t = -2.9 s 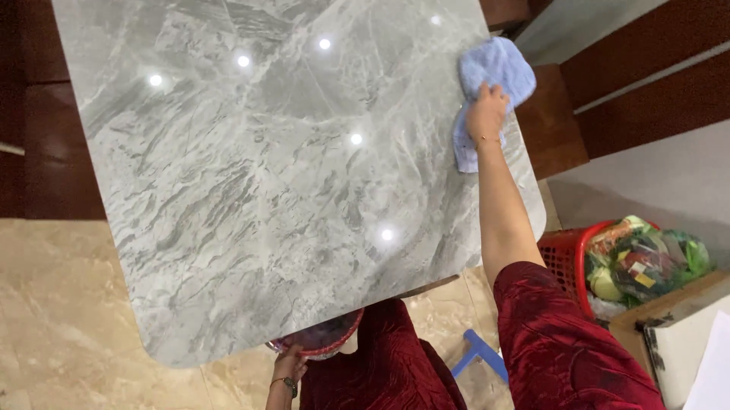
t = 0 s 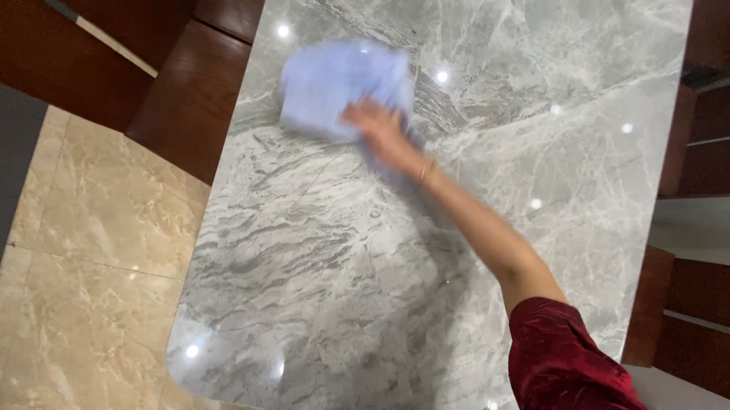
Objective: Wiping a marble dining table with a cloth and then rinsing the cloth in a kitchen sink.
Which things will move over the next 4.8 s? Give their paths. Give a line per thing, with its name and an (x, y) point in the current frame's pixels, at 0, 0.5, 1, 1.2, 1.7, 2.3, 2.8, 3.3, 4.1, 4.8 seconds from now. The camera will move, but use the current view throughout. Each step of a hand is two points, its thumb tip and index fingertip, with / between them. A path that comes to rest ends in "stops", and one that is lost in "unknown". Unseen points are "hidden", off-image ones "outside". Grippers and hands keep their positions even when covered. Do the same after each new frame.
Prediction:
light blue cloth: (346, 93) (367, 223) (520, 150) (510, 69) (374, 108) (280, 210) (341, 228) (322, 110) (299, 342) (235, 147)
red plastic waste basket with trash: hidden (306, 401) (300, 406) outside (301, 399) (305, 397) (302, 372) (299, 382) (298, 375) (295, 384)
right hand: (351, 122)/(347, 100) (418, 230)/(393, 214) (483, 172)/(505, 137) (484, 95)/(495, 51) (404, 96)/(388, 59) (316, 217)/(279, 209) (380, 245)/(361, 215) (330, 143)/(303, 111) (338, 348)/(314, 331) (261, 166)/(219, 154)

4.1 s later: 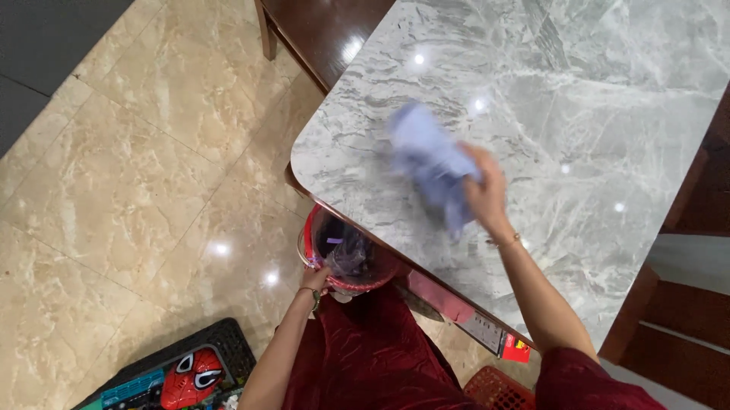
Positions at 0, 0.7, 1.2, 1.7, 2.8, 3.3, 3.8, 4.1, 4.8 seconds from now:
light blue cloth: (431, 162) (410, 15) (345, 236) (451, 183) (357, 280) (367, 127) (375, 257) (377, 162) (458, 241)
left hand: (334, 269)/(329, 269) (338, 268)/(333, 275) (336, 270)/(335, 274) (337, 276)/(333, 276) (329, 281)/(328, 281) (328, 288)/(324, 287) (327, 288)/(322, 287) (323, 289)/(319, 291) (321, 291)/(317, 289)
right hand: (459, 176)/(456, 148) (417, 42)/(396, 15) (379, 242)/(358, 237) (454, 220)/(441, 186) (393, 267)/(359, 257) (380, 161)/(358, 146) (413, 257)/(385, 241) (396, 191)/(378, 170) (459, 276)/(452, 247)

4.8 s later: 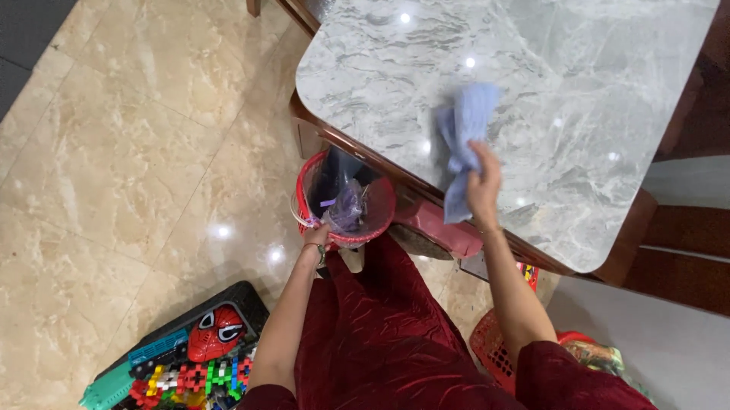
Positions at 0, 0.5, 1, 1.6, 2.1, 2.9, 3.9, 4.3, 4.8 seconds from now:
light blue cloth: (468, 137) (374, 194) (376, 212) (241, 166) (47, 212) outside outside outside outside
red plastic waste basket with trash: (344, 197) (334, 214) (283, 245) (131, 301) outside outside outside outside outside
left hand: (332, 226)/(327, 227) (323, 240)/(319, 241) (284, 278)/(282, 278) (173, 321)/(179, 326) (78, 388)/(90, 386) outside outside outside outside
right hand: (471, 175)/(462, 142) (413, 210)/(395, 183) (391, 219)/(385, 214) (233, 145)/(237, 147) (21, 203)/(12, 192) outside outside outside outside

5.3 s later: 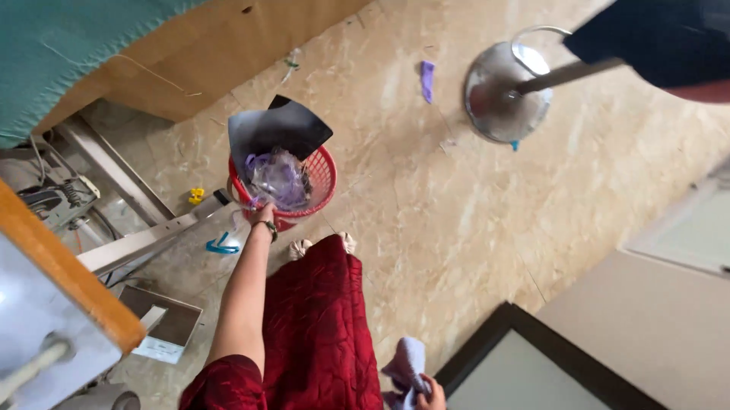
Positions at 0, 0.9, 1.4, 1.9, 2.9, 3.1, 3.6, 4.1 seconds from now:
light blue cloth: (405, 372) (440, 304) (375, 299) outside outside outside outside outside
red plastic waste basket with trash: (282, 179) (258, 145) (258, 145) (258, 145) hidden hidden hidden hidden
left hand: (275, 206)/(268, 207) (317, 244)/(292, 236) (341, 342)/(321, 323) outside outside outside outside outside
right hand: (419, 395)/(418, 368) (450, 306)/(444, 287) (368, 286)/(369, 279) outside outside outside outside outside

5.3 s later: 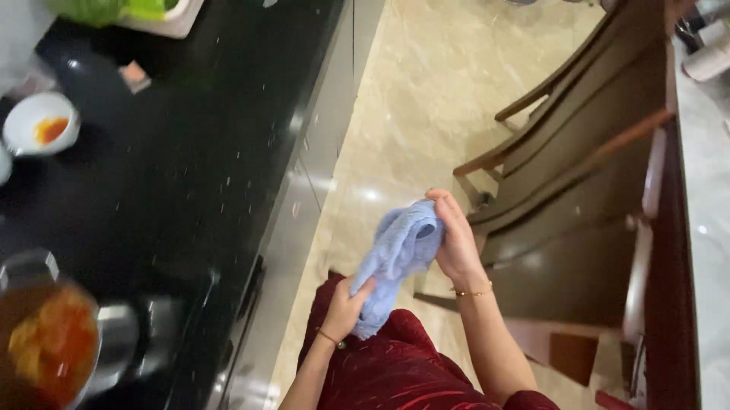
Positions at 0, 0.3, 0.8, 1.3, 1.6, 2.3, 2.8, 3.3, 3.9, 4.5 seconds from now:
light blue cloth: (395, 253) (378, 142) (457, 21) outside outside outside outside outside outside outside
left hand: (373, 283)/(376, 282) (353, 139)/(339, 143) (463, 19)/(459, 28) outside outside outside outside outside outside outside
right hand: (440, 202)/(432, 198) (432, 100)/(424, 100) (478, 10)/(473, 11) outside outside unknown

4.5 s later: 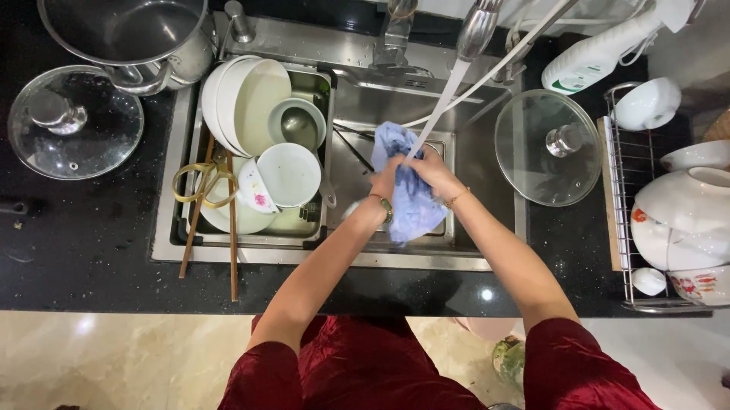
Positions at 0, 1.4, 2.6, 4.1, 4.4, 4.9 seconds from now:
light blue cloth: (406, 182) (402, 156) (399, 172) (388, 188) (401, 168) (397, 172)
left hand: (404, 158)/(385, 171) (411, 158)/(404, 134) (395, 159)/(400, 170) (390, 158)/(402, 179) (377, 152)/(403, 177) (404, 170)/(398, 156)
right hand: (392, 159)/(402, 152) (410, 178)/(415, 135) (386, 166)/(398, 164) (388, 152)/(384, 163) (386, 160)/(402, 146) (403, 153)/(400, 161)

